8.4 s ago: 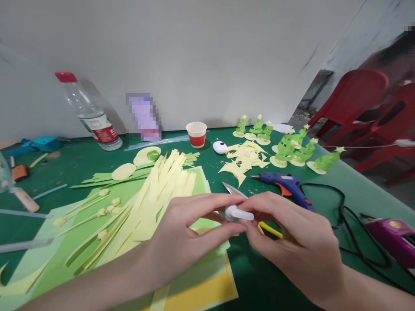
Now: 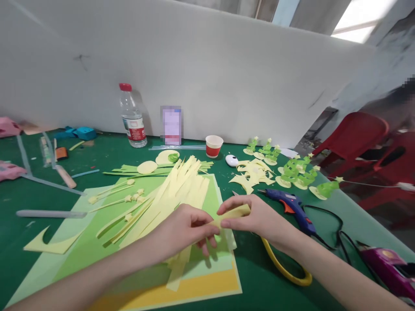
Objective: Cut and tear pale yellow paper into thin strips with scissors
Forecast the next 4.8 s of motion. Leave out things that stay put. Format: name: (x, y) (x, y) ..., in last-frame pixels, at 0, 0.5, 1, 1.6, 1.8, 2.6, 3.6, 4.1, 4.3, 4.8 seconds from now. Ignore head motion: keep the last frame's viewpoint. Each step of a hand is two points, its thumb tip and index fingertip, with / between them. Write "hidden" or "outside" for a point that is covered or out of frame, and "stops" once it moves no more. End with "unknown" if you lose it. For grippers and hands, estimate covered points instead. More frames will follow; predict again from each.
pale yellow paper strip: (215, 222) (267, 174) (241, 197) (227, 198) (262, 166) (225, 209) (222, 216) (240, 231) (222, 233) (223, 241)
left hand: (225, 231)/(218, 248) (184, 179)/(176, 195) (249, 211)/(251, 235) (230, 221)/(225, 240) (205, 219)/(213, 214) (232, 218)/(222, 245) (226, 225)/(223, 251) (229, 230)/(232, 216) (237, 234)/(235, 219) (232, 226)/(236, 232)
right hand: (216, 228)/(218, 223) (278, 169)/(300, 187) (235, 208)/(236, 212) (238, 186)/(244, 196) (271, 159)/(271, 167) (222, 219)/(220, 226) (281, 160)/(279, 164) (241, 202)/(245, 195) (236, 208)/(239, 199) (241, 211)/(238, 190)

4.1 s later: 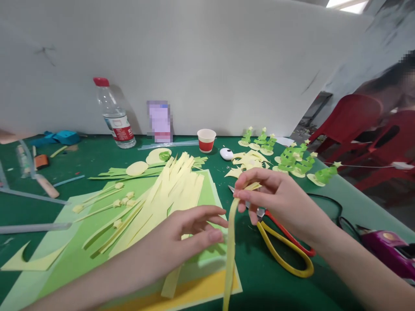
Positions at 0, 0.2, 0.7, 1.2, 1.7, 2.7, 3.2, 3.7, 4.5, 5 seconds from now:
pale yellow paper strip: (231, 233) (213, 237) (214, 246) (200, 247) (195, 259) (231, 158) (185, 204) (199, 229) (198, 243) (200, 237)
left hand: (221, 232)/(226, 215) (230, 236)/(229, 218) (224, 227)/(230, 232) (224, 230)/(231, 239) (219, 231)/(219, 250) (171, 180)/(174, 186) (227, 212)/(237, 198) (233, 218)/(235, 231) (239, 215)/(239, 237) (235, 223)/(236, 240)
right hand: (232, 201)/(237, 192) (226, 208)/(230, 197) (233, 210)/(228, 187) (230, 208)/(227, 187) (231, 229)/(218, 207) (265, 152)/(265, 165) (236, 214)/(228, 227) (241, 214)/(242, 217) (243, 207)/(247, 220) (239, 209)/(240, 217)

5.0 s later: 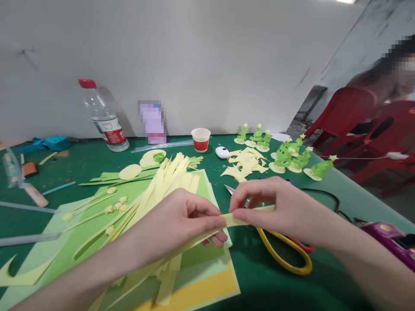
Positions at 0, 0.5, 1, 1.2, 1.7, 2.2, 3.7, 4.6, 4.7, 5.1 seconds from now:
pale yellow paper strip: (191, 243) (183, 249) (186, 236) (187, 243) (190, 275) hidden (198, 233) (231, 206) (222, 211) (210, 235)
left hand: (228, 226)/(230, 244) (228, 231)/(226, 251) (219, 213)/(219, 240) (219, 217)/(219, 245) (224, 256)/(221, 291) unknown
right hand: (232, 211)/(233, 219) (248, 213)/(251, 222) (254, 190)/(260, 197) (230, 211)/(226, 209) (231, 258)/(231, 260) (242, 195)/(244, 201) (228, 227)/(221, 242) (246, 206)/(246, 223) (240, 211)/(238, 226) (225, 232)/(220, 249)

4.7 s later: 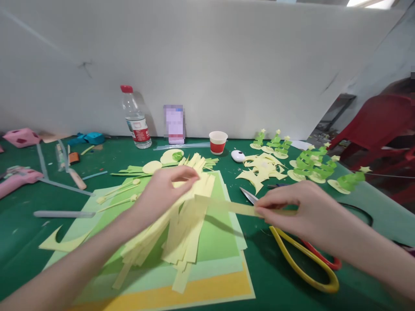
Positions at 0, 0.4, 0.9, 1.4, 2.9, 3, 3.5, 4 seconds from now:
pale yellow paper strip: (241, 208) (228, 229) (254, 194) (234, 210) (239, 214) (239, 212) (246, 206) (245, 179)
left hand: (200, 184)/(202, 186) (227, 227)/(234, 235) (194, 179)/(194, 186) (222, 208)/(222, 222) (221, 201)/(211, 216) (220, 197)/(214, 213) (255, 253)/(252, 234) (257, 191)/(270, 191)
right hand: (260, 209)/(257, 224) (243, 228)/(237, 245) (266, 199)/(263, 211) (249, 205)/(245, 212) (236, 222)/(231, 204) (236, 221)/(230, 210) (236, 183)/(235, 190) unknown

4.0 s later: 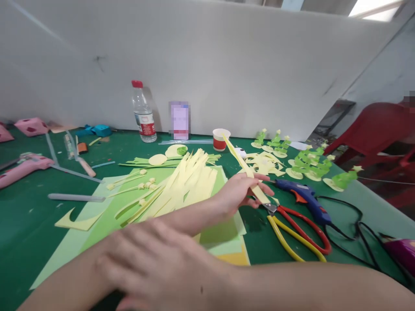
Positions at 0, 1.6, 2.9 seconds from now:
pale yellow paper strip: (246, 169) (184, 165) (190, 162)
scissors with red and yellow handles: (276, 214) (282, 207) (249, 212)
left hand: (257, 180)/(269, 181) (208, 171)/(205, 170) (203, 167)/(205, 164)

